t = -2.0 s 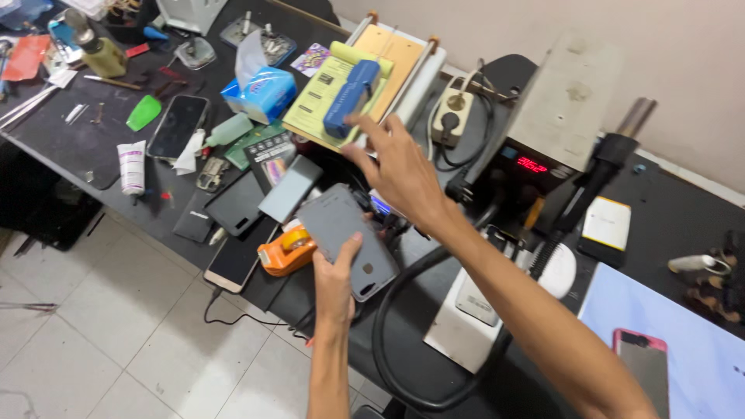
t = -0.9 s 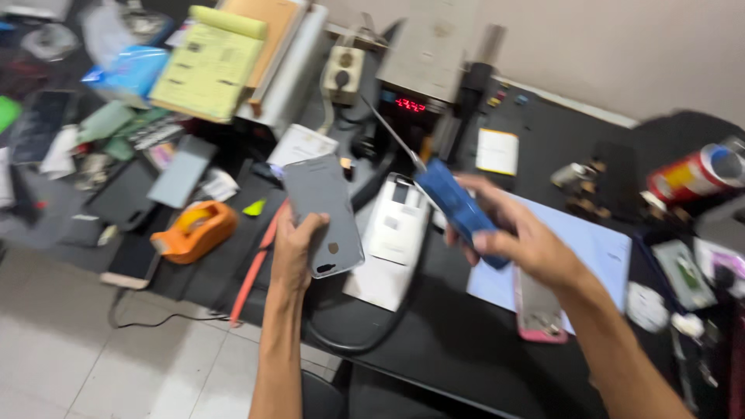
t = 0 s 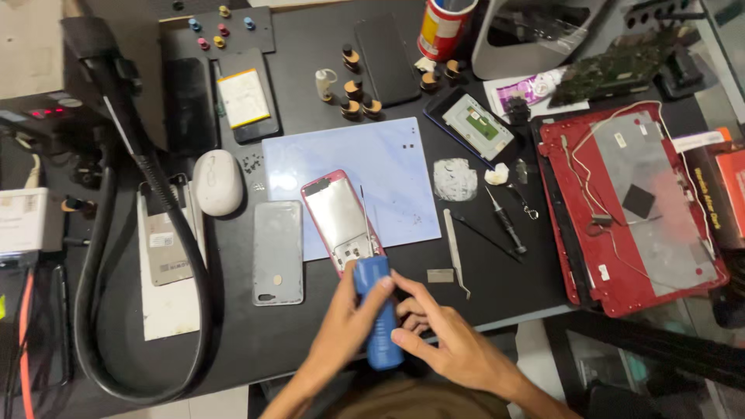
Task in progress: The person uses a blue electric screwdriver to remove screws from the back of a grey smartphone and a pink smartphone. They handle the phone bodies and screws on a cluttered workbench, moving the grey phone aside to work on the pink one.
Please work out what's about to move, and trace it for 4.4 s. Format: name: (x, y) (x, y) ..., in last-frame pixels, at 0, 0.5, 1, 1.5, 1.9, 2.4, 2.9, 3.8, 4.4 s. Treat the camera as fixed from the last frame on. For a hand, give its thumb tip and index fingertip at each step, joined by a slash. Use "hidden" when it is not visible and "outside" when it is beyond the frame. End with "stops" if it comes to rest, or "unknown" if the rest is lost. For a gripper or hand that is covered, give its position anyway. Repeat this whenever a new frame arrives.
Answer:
blue electric screwdriver: (378, 312) (407, 354) (447, 362) (442, 358) (445, 356) (438, 354) (437, 356) (446, 361) (440, 359)
small razor blade: (440, 276) (469, 299) (508, 265) (479, 263) (477, 256) (476, 254) (485, 247) (485, 257) (478, 262)
left hand: (388, 277)/(381, 263) (430, 325)/(422, 312) (471, 323)/(468, 316) (460, 315)/(467, 313) (462, 315)/(468, 316) (455, 313)/(461, 314) (459, 319)/(459, 315) (454, 308)/(468, 311) (451, 311)/(463, 311)
right hand: (395, 337)/(394, 276) (476, 308)/(481, 289) (514, 279)/(520, 261) (489, 288)/(487, 266) (483, 279)/(481, 261) (489, 274)/(488, 259) (492, 273)/(487, 246) (496, 273)/(495, 258) (489, 282)/(485, 268)

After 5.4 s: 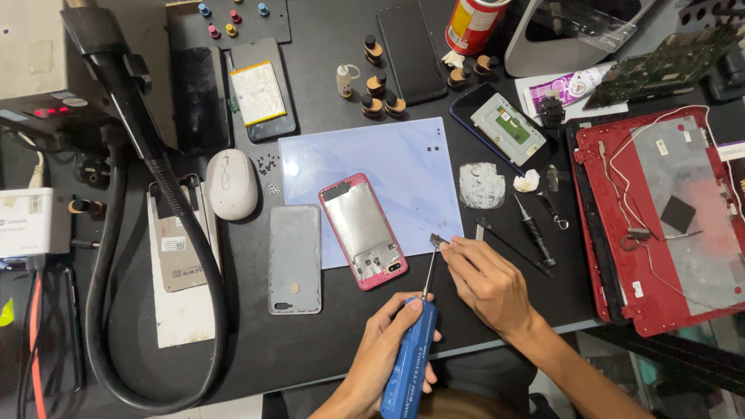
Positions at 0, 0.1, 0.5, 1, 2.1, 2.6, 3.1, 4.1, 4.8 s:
blue electric screwdriver: (409, 357) (408, 358) (407, 370) (397, 368) (318, 352) (317, 357) (323, 361) (324, 367) (307, 363)
small razor blade: (438, 241) (440, 239) (447, 229) (450, 242) (434, 254) stops
left hand: (415, 302)/(432, 299) (416, 302)/(432, 301) (413, 319)/(435, 313) (415, 321)/(436, 312) (362, 334)/(384, 328) (362, 343)/(388, 334) (368, 353)/(391, 343) (371, 360)/(394, 347) (357, 355)/(374, 340)
right hand: (451, 261)/(447, 247) (454, 259)/(449, 245) (457, 235)/(457, 224) (467, 265)/(448, 242) (447, 310)/(450, 308) (449, 318)/(458, 315) (457, 329)/(467, 327) (455, 329)/(476, 329) (443, 335)/(451, 301)

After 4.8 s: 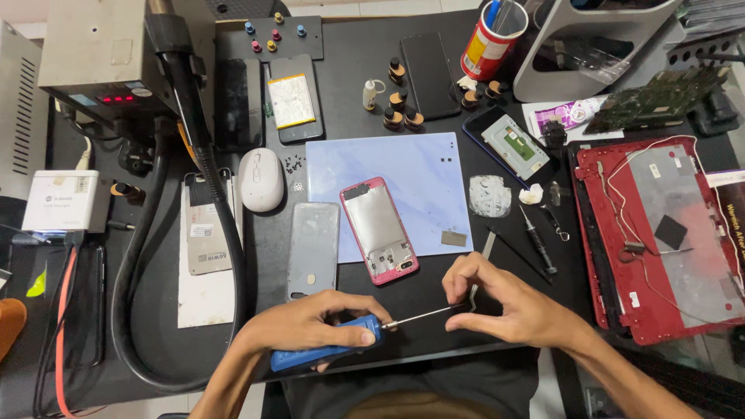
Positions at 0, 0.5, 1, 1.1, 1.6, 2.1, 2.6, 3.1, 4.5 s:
blue electric screwdriver: (326, 346) (325, 349) (323, 354) (322, 357) (282, 346) (296, 341) (312, 350) (319, 359) (309, 330)
left hand: (374, 338)/(387, 331) (370, 344)/(388, 338) (364, 354)/(386, 343) (364, 360)/(389, 348) (339, 347)/(355, 323) (344, 346)/(355, 324) (365, 359)/(378, 331) (368, 374)/(389, 349) (355, 317)/(369, 305)
right hand: (451, 329)/(461, 296) (444, 328)/(450, 313) (453, 332)/(456, 329) (456, 340)/(459, 337) (505, 283)/(495, 263) (428, 314)/(425, 294) (449, 325)/(453, 319) (465, 344)/(477, 339) (465, 215)/(461, 200)

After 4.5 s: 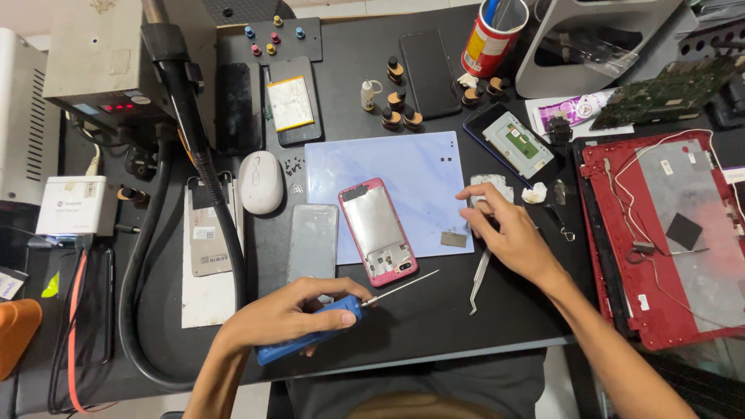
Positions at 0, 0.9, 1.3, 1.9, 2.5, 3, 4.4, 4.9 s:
blue electric screwdriver: (309, 331) (306, 336) (298, 341) (321, 327) (372, 329) (369, 346) (351, 329) (343, 334)
left hand: (354, 318)/(370, 305) (351, 332)/(366, 317) (340, 344)/(362, 329) (354, 303)/(372, 296) (390, 295)/(402, 274) (381, 293)/(414, 302) (379, 325)/(386, 305) (377, 311)/(389, 296)
right hand: (466, 214)/(462, 199) (438, 295)/(434, 282) (457, 289)/(453, 289) (460, 219)/(459, 204) (433, 288)/(427, 259) (459, 254)/(451, 235) (454, 277)/(454, 264) (473, 232)/(479, 232)

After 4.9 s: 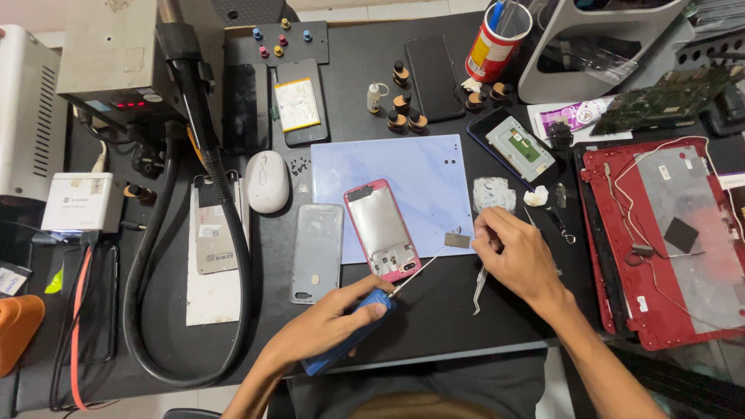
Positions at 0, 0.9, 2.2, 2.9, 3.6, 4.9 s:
blue electric screwdriver: (348, 332) (356, 330) (476, 279) (475, 327) (474, 297) (458, 299)
grey smartphone back cover: (317, 254) (317, 254) (314, 234) (349, 256) (354, 259) (356, 263)
left hand: (382, 309)/(393, 295) (386, 303)/(399, 293) (334, 233)/(304, 194) (359, 258)/(371, 240) (363, 261)/(372, 250) (365, 266)/(375, 259)
right hand: (477, 233)/(483, 233) (468, 234)/(461, 220) (490, 235)/(445, 244) (457, 305)/(448, 299) (457, 304)/(464, 276) (442, 312)/(451, 279)

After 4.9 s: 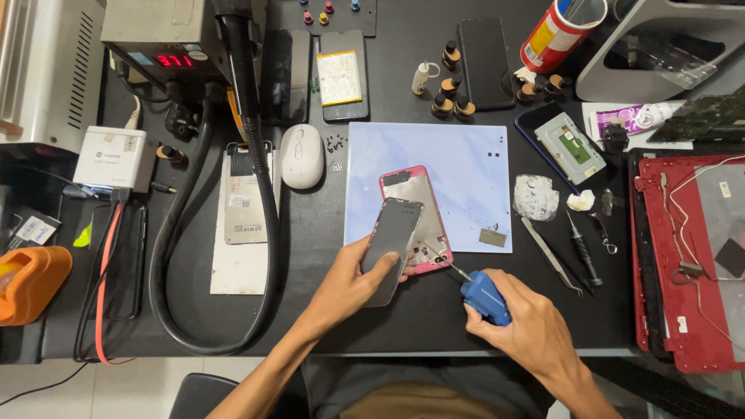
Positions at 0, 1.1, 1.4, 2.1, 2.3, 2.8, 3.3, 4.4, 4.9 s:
blue electric screwdriver: (488, 299) (472, 309) (471, 312) (465, 316) (463, 318) (465, 323) stops
grey smartphone back cover: (389, 250) (374, 241) (371, 240) (368, 238) (369, 244) (365, 239) (359, 233) (352, 230) (349, 227)
left hand: (394, 254)/(405, 248) (383, 241)/(394, 230) (381, 240)/(392, 229) (376, 233)/(391, 224) (378, 237)/(394, 226) (371, 237)/(375, 214) (376, 240)/(362, 206) (372, 235)/(354, 203) unknown
right hand: (470, 310)/(482, 277) (459, 319)/(469, 283) (459, 323)/(468, 287) (449, 325)/(462, 296) (445, 326)/(460, 299) (446, 328)/(460, 302) stops

